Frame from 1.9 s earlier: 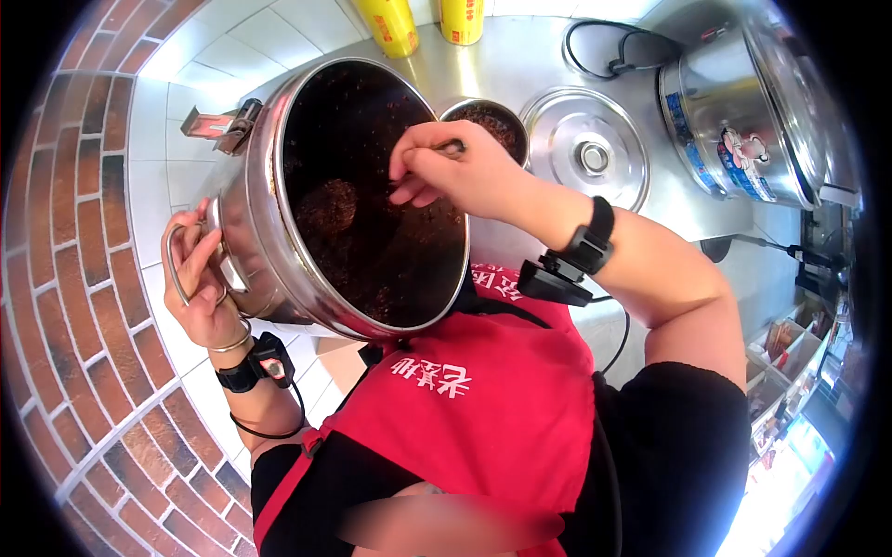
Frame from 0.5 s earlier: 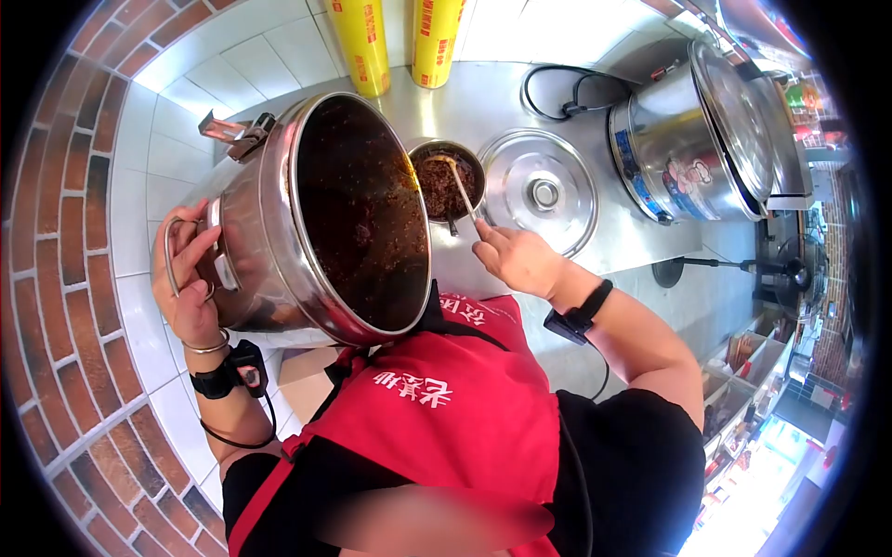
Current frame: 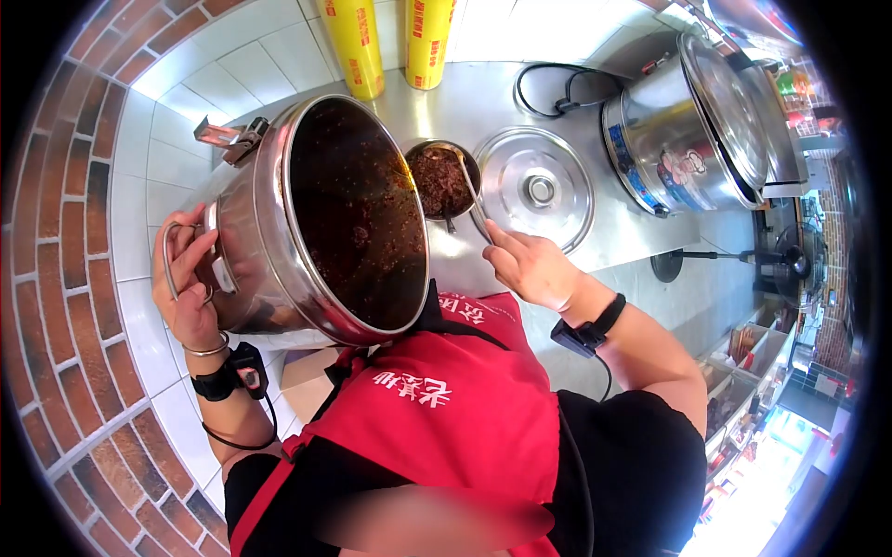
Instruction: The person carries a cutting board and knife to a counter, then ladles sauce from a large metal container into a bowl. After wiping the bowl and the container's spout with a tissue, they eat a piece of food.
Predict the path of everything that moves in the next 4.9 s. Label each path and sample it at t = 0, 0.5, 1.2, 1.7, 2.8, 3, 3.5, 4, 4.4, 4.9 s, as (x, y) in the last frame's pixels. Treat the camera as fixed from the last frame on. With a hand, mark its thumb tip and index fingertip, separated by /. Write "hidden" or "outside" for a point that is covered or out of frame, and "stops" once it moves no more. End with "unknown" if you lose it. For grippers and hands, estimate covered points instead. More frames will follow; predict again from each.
large stainless steel sauce container: (319, 223) (321, 224) (328, 228) (324, 229) (336, 205) stops
long-handled metal ladle: (471, 192) (466, 197) (417, 211) (378, 235) (482, 171) (498, 166) (472, 193) (475, 192) (505, 184) (377, 201)
left hand: (196, 280)/(211, 225) (195, 283)/(210, 228) (195, 292)/(207, 235) (196, 292)/(208, 235) (210, 251)/(226, 199) (210, 251)/(226, 198) (210, 250)/(228, 196) (210, 255)/(226, 202) stops
right hand: (503, 263)/(498, 247) (495, 274)/(492, 259) (468, 235)/(456, 237) (400, 222)/(393, 230) (537, 163)/(518, 169) (558, 162)/(542, 168) (504, 255)/(494, 242) (507, 261)/(497, 248) (568, 198)/(551, 201) (412, 227)/(402, 222)

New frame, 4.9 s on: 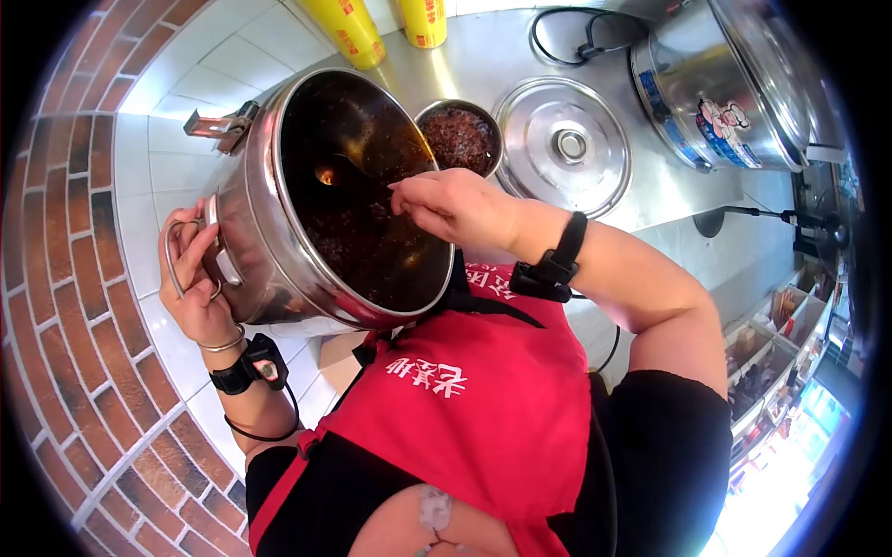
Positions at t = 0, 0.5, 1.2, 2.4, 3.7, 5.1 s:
large stainless steel sauce container: (329, 201) (326, 200) (327, 198) hidden (328, 209) (259, 191)
long-handled metal ladle: (374, 184) (396, 203) (501, 141) (490, 159) (347, 231) hidden
right hand: (418, 209)/(406, 204) (428, 177)/(415, 187) (570, 131)/(549, 138) (529, 248)/(517, 227) (378, 254)/(361, 243) (433, 217)/(401, 194)

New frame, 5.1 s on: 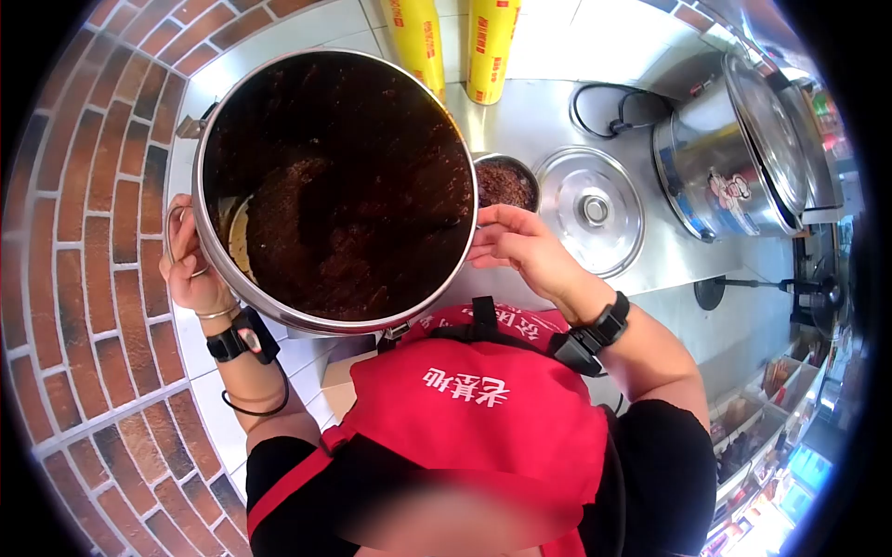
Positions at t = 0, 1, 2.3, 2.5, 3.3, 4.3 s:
large stainless steel sauce container: (336, 192) (300, 147) (286, 152) stops
left hand: (184, 257)/(195, 201) (200, 208)/(203, 173) (295, 255)/(287, 242) (300, 254)/(286, 242) (342, 260)/(332, 247) (455, 243)/(460, 237)
right hand: (494, 244)/(469, 221) (361, 169)/(346, 110) (542, 243)/(531, 225) (545, 237)/(534, 223) (552, 264)/(543, 250) (570, 253)/(566, 246)

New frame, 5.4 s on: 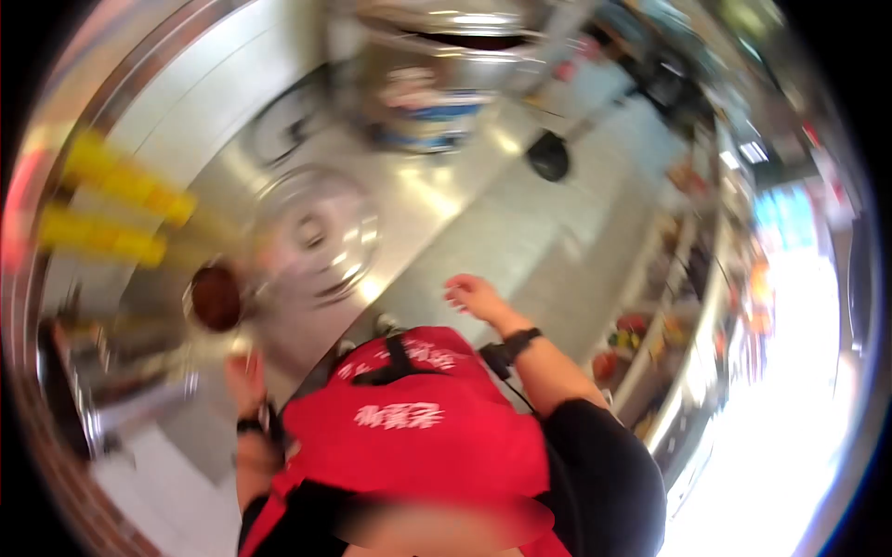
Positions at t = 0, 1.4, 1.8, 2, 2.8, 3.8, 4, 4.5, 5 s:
white tissue: hidden hidden hidden hidden (767, 237) (731, 251) (711, 275) (595, 265) (360, 277)
left hand: (241, 350)/(245, 347) (652, 158)/(652, 160) (699, 168)/(698, 168) (706, 160)/(705, 162) (716, 164)/(716, 165) (728, 252)/(724, 254) (711, 273)/(706, 275) (628, 331)/(619, 328) (358, 390)/(355, 381)
right hand: (452, 290)/(446, 287) (683, 241)/(680, 240) (709, 221)/(707, 221) (721, 210)/(719, 210) (773, 240)/(772, 243) (734, 246)/(733, 251) (712, 271)/(710, 282) (599, 261)/(585, 267) (355, 269)/(343, 277)

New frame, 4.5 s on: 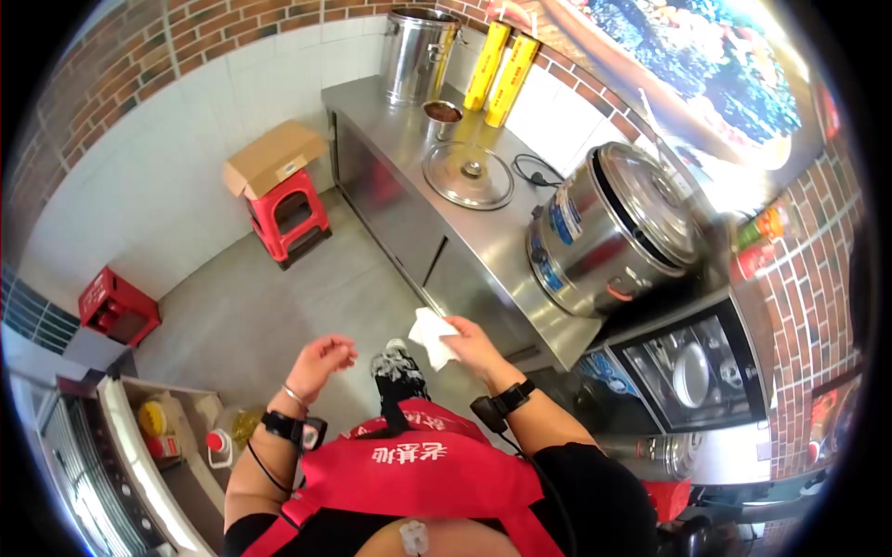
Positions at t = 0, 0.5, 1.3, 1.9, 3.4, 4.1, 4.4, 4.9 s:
small steel sauce bowl: (440, 121) (440, 121) (440, 129) (444, 95) (463, 69) (461, 70) (457, 71) (449, 91)
white tissue: (433, 336) (448, 158) (456, 129) (459, 95) (461, 42) (468, 48) (472, 53) (475, 82)
left hand: (345, 345)/(351, 340) (383, 138)/(387, 142) (424, 118)/(417, 117) (427, 82)/(422, 80) (448, 59)/(443, 57) (445, 62)/(441, 60) (442, 63)/(438, 61) (432, 80)/(429, 78)
right hand: (439, 335)/(433, 322) (454, 155)/(450, 153) (459, 126)/(460, 124) (465, 94)/(464, 89) (467, 41)/(461, 41) (471, 47)/(467, 45) (474, 53)/(472, 49) (480, 82)/(481, 79)

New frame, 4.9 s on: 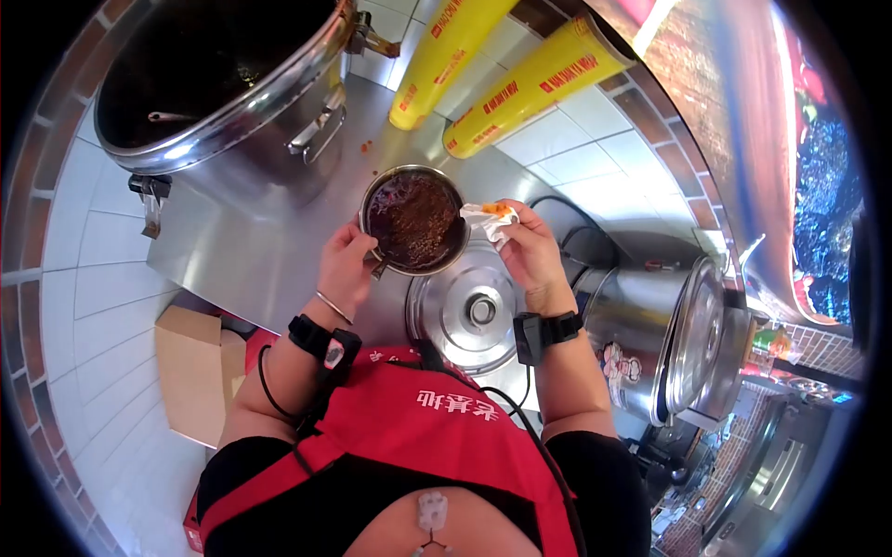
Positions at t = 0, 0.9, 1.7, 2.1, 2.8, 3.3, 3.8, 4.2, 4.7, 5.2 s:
small steel sauce bowl: (415, 220) (388, 292) (388, 299) (385, 295) (345, 292) stops
white tissue: (489, 220) (438, 239) (362, 262) (350, 237) (398, 190) (440, 93) (411, 51) (413, 51) (419, 54) (458, 71)
left hand: (373, 234)/(364, 237) (347, 305)/(337, 308) (349, 315)/(337, 319) (347, 316)/(336, 318) (310, 312)/(299, 313) (270, 299)/(277, 301) (265, 302)/(268, 301) (276, 306)/(277, 306) (275, 313)/(276, 313) (275, 316)/(275, 317)
right hand: (505, 222)/(498, 199) (452, 234)/(446, 226) (361, 249)/(360, 250) (351, 224)/(351, 226) (411, 183)/(404, 179) (456, 98)/(449, 85) (422, 47)/(421, 37) (424, 56)/(422, 42) (421, 54)/(419, 46) (470, 66)/(461, 65)

